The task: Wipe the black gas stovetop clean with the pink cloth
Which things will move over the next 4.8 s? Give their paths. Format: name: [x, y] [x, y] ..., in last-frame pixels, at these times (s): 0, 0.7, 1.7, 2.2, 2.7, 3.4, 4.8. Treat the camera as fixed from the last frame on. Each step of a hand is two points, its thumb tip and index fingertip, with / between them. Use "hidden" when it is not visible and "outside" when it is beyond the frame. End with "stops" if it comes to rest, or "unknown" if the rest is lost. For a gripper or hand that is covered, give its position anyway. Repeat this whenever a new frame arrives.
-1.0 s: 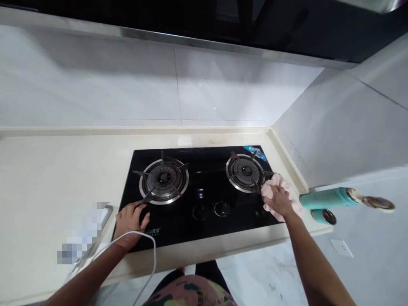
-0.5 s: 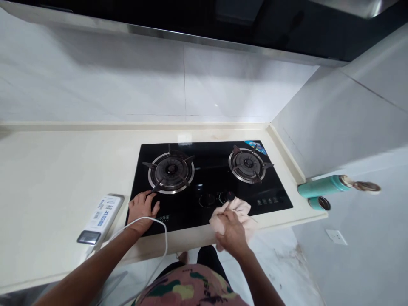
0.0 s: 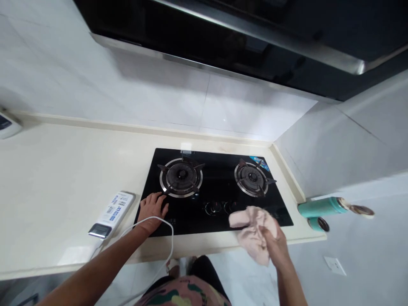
pink cloth: [255, 231] [229, 191] [210, 194] [209, 202] [186, 211] [260, 265] [223, 191]
right hand: [259, 224]/[258, 216] [228, 192]/[221, 183] [203, 203]/[202, 188] [203, 219]/[194, 202] [174, 236]/[176, 218] [260, 265]/[252, 252] [221, 208]/[220, 206]

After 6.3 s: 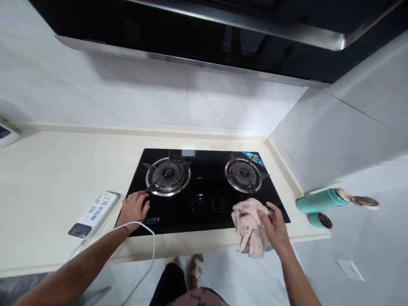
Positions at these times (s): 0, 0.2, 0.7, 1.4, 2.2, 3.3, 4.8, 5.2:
pink cloth: [251, 225] [246, 220] [236, 204] [207, 169] [209, 177] [175, 216] [163, 221] [155, 222]
left hand: [148, 201]/[148, 196] [148, 201]/[149, 197] [149, 202]/[150, 197] [147, 205]/[150, 199] [148, 205]/[151, 199] [149, 202]/[153, 197] [163, 226]/[163, 210] [144, 234]/[148, 218]
right hand: [262, 213]/[265, 207] [252, 221]/[258, 209] [235, 198]/[235, 192] [208, 160]/[208, 155] [199, 180]/[197, 172] [160, 243]/[161, 228] [178, 222]/[174, 207] [150, 237]/[157, 212]

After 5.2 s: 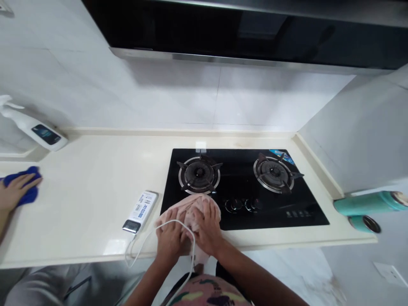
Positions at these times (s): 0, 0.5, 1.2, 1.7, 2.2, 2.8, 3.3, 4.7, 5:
pink cloth: [191, 218] [193, 221] [220, 233] [203, 213] [191, 214] [207, 220] [260, 163] [236, 158] [239, 164]
left hand: [182, 228]/[184, 214] [187, 236]/[189, 221] [213, 235]/[217, 230] [188, 220]/[190, 209] [179, 226]/[175, 214] [180, 224]/[178, 210] [184, 218]/[187, 208] stops
right hand: [189, 231]/[193, 209] [195, 233]/[196, 221] [229, 238]/[228, 232] [196, 214]/[201, 201] [184, 218]/[184, 207] [217, 224]/[218, 219] [271, 153]/[276, 145] [228, 156]/[228, 154] [232, 164]/[230, 162]

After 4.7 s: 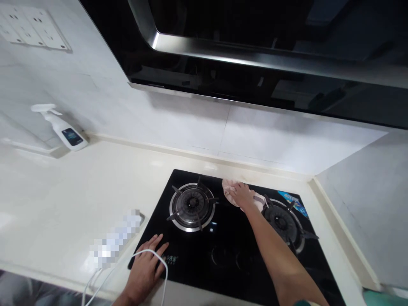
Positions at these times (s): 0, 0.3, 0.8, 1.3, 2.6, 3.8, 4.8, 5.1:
pink cloth: [238, 193] [241, 201] [232, 234] [232, 222] [241, 228] [212, 267] [294, 290] [287, 298]
right hand: [230, 189]/[231, 186] [232, 200]/[232, 195] [212, 248]/[212, 242] [218, 231]/[217, 228] [229, 228]/[234, 219] [202, 292]/[203, 276] [309, 282]/[301, 270] [287, 286]/[295, 273]

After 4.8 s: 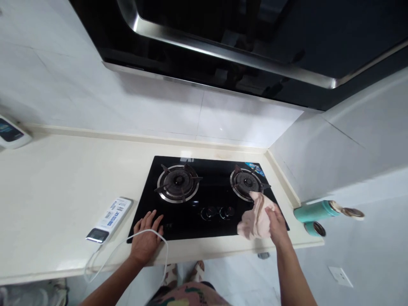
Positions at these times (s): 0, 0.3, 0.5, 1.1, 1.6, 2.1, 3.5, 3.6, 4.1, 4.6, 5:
pink cloth: [257, 218] [254, 228] [252, 227] [244, 182] [222, 168] [218, 195] [218, 188] [216, 193] [220, 193] [240, 209] [252, 262]
right hand: [264, 208]/[260, 206] [254, 220]/[258, 213] [243, 237]/[246, 221] [246, 180]/[245, 174] [217, 172]/[222, 166] [216, 195]/[214, 187] [219, 197]/[214, 188] [219, 203]/[211, 194] [222, 200]/[219, 192] [237, 204]/[237, 199] [252, 257]/[246, 247]

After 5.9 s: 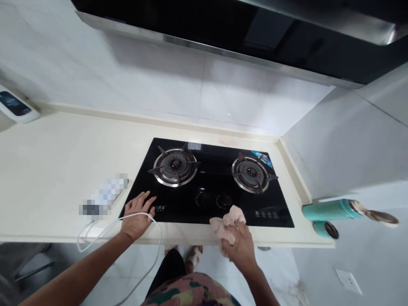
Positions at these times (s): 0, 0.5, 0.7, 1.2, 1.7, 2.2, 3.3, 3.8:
pink cloth: [228, 224] [210, 211] [215, 237] [284, 264] [276, 232] [208, 228] [182, 223] [177, 214]
left hand: [152, 206]/[155, 197] [152, 207]/[155, 198] [152, 206]/[155, 197] [152, 205]/[155, 196] [153, 207]/[155, 197] [155, 208]/[158, 199] [146, 228]/[152, 218] [135, 224]/[138, 209]
right hand: [228, 237]/[227, 225] [203, 224]/[206, 210] [213, 249]/[212, 232] [289, 262]/[290, 251] [269, 227]/[278, 224] [199, 237]/[205, 223] [204, 223]/[207, 213] [165, 228]/[172, 209]

